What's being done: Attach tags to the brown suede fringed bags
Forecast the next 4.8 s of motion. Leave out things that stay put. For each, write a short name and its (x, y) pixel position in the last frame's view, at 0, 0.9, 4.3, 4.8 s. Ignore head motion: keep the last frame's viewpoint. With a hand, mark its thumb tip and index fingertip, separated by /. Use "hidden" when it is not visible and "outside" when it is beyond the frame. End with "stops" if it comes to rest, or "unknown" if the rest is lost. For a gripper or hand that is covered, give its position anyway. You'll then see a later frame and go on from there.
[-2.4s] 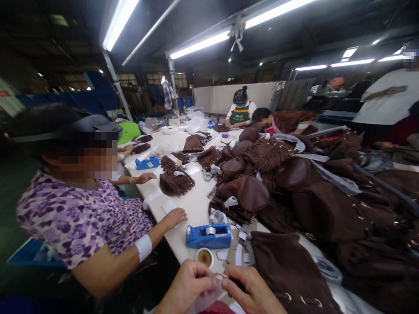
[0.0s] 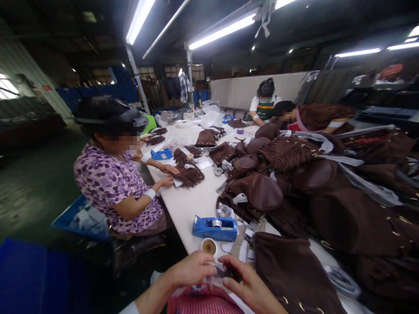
left hand: (213, 275)/(213, 278) (226, 286)/(229, 293) unknown
right hand: (225, 280)/(219, 264) (232, 280)/(233, 286) unknown

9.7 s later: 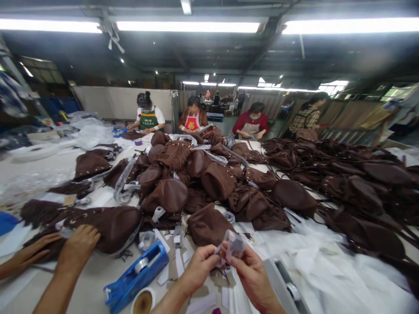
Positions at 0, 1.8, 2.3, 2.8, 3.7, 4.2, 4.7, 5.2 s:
brown strap in translucent plastic sleeve: (232, 247) (231, 287) (242, 311) outside (199, 253) (205, 259) (218, 289) (238, 295)
brown and white cardboard strip: hidden hidden hidden hidden outside outside (240, 312) outside
left hand: (222, 259)/(223, 265) (232, 283)/(231, 293) (241, 311)/(236, 306) outside/(239, 308) (202, 246)/(204, 254) (207, 251)/(208, 258) (212, 281)/(220, 281) (230, 284)/(238, 275)
right hand: (230, 256)/(226, 242) (237, 313)/(222, 304) unknown

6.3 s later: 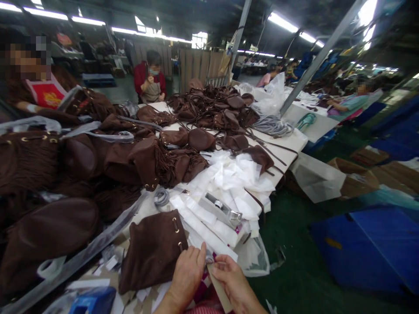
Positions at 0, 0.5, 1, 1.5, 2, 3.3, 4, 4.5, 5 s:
brown strap in translucent plastic sleeve: (208, 256) (206, 259) (205, 268) (202, 263) (204, 263) (201, 268) (199, 272) (197, 281) (192, 290)
brown and white cardboard strip: (219, 287) (214, 282) (213, 279) (215, 278) (214, 265) (202, 261) (198, 263) (197, 275) (195, 282)
left hand: (196, 260)/(204, 245) (201, 262)/(204, 263) (208, 274)/(208, 270) (203, 270)/(204, 257) (206, 266)/(201, 262) (201, 269)/(196, 268) (198, 282)/(201, 270) (198, 281)/(199, 271) (196, 282)/(195, 271)
right hand: (212, 271)/(217, 260) (212, 264)/(214, 249) (209, 259)/(212, 244) (207, 258)/(210, 237) (213, 273)/(214, 267) (208, 264)/(206, 272) (203, 265)/(201, 257) (201, 269)/(199, 281) (206, 289)/(206, 295)

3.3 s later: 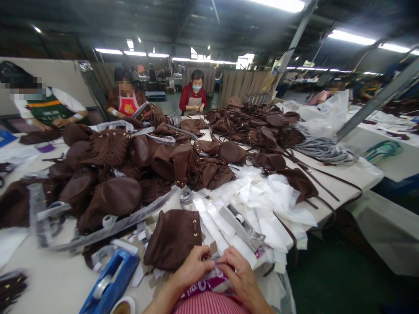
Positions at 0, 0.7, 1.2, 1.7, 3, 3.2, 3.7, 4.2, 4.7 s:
brown strap in translucent plastic sleeve: (213, 265) (211, 267) (208, 273) (203, 279) (213, 257) (213, 255) (214, 254) (211, 252) (212, 260)
brown and white cardboard strip: (215, 259) (211, 258) (209, 268) (206, 273) (213, 257) (215, 256) (216, 253) (214, 244) (214, 250)
piece of clear tape: hidden hidden hidden hidden hidden hidden (263, 234) (257, 247) (216, 252)
left hand: (213, 266)/(209, 263) (208, 274)/(213, 266) (209, 274)/(211, 266) (207, 274)/(207, 265) (214, 249)/(211, 260) (215, 248)/(210, 257) (215, 246)/(210, 256) (217, 240)/(209, 249) (215, 247)/(209, 254)
right hand: (221, 264)/(217, 269) (215, 262)/(215, 255) (214, 264)/(210, 273) (215, 283)/(214, 288) (248, 229)/(242, 226) (257, 223)/(255, 229) (265, 234)/(267, 240) (257, 250)/(261, 260) (218, 252)/(222, 263)

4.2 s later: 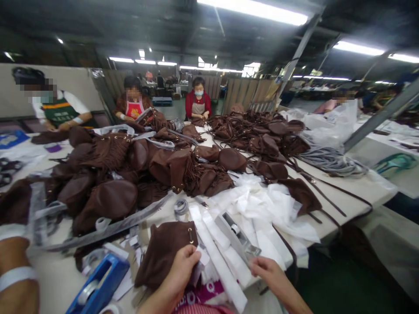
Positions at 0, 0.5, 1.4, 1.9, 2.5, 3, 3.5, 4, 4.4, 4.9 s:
brown strap in translucent plastic sleeve: (200, 265) (200, 274) (204, 283) (204, 285) (204, 292) (204, 297) (208, 298) (203, 294) (206, 287) (210, 290)
brown and white cardboard strip: (203, 256) (203, 264) (208, 273) (207, 272) (207, 276) (207, 278) (212, 283) (203, 280) (200, 275) (204, 278)
piece of clear tape: (251, 263) (206, 265) (210, 273) (208, 273) (208, 277) (208, 279) (213, 284) (205, 282) hidden hidden
left hand: (206, 252)/(198, 262) (205, 260)/(198, 267) (209, 273)/(206, 279) (207, 270)/(204, 275) (204, 281)/(205, 273) (200, 296)/(209, 280) (202, 295)/(215, 289) (206, 276)/(202, 276) (202, 270)/(200, 273) (205, 271)/(202, 275)
right hand: (251, 266)/(254, 277) (208, 265)/(211, 278) (214, 286)/(214, 272) (211, 273)/(213, 277) (208, 274)/(214, 285) (209, 276)/(215, 288) (216, 279)/(227, 301) (218, 264)/(209, 291) (221, 266)/(208, 280) (214, 273)/(212, 290)

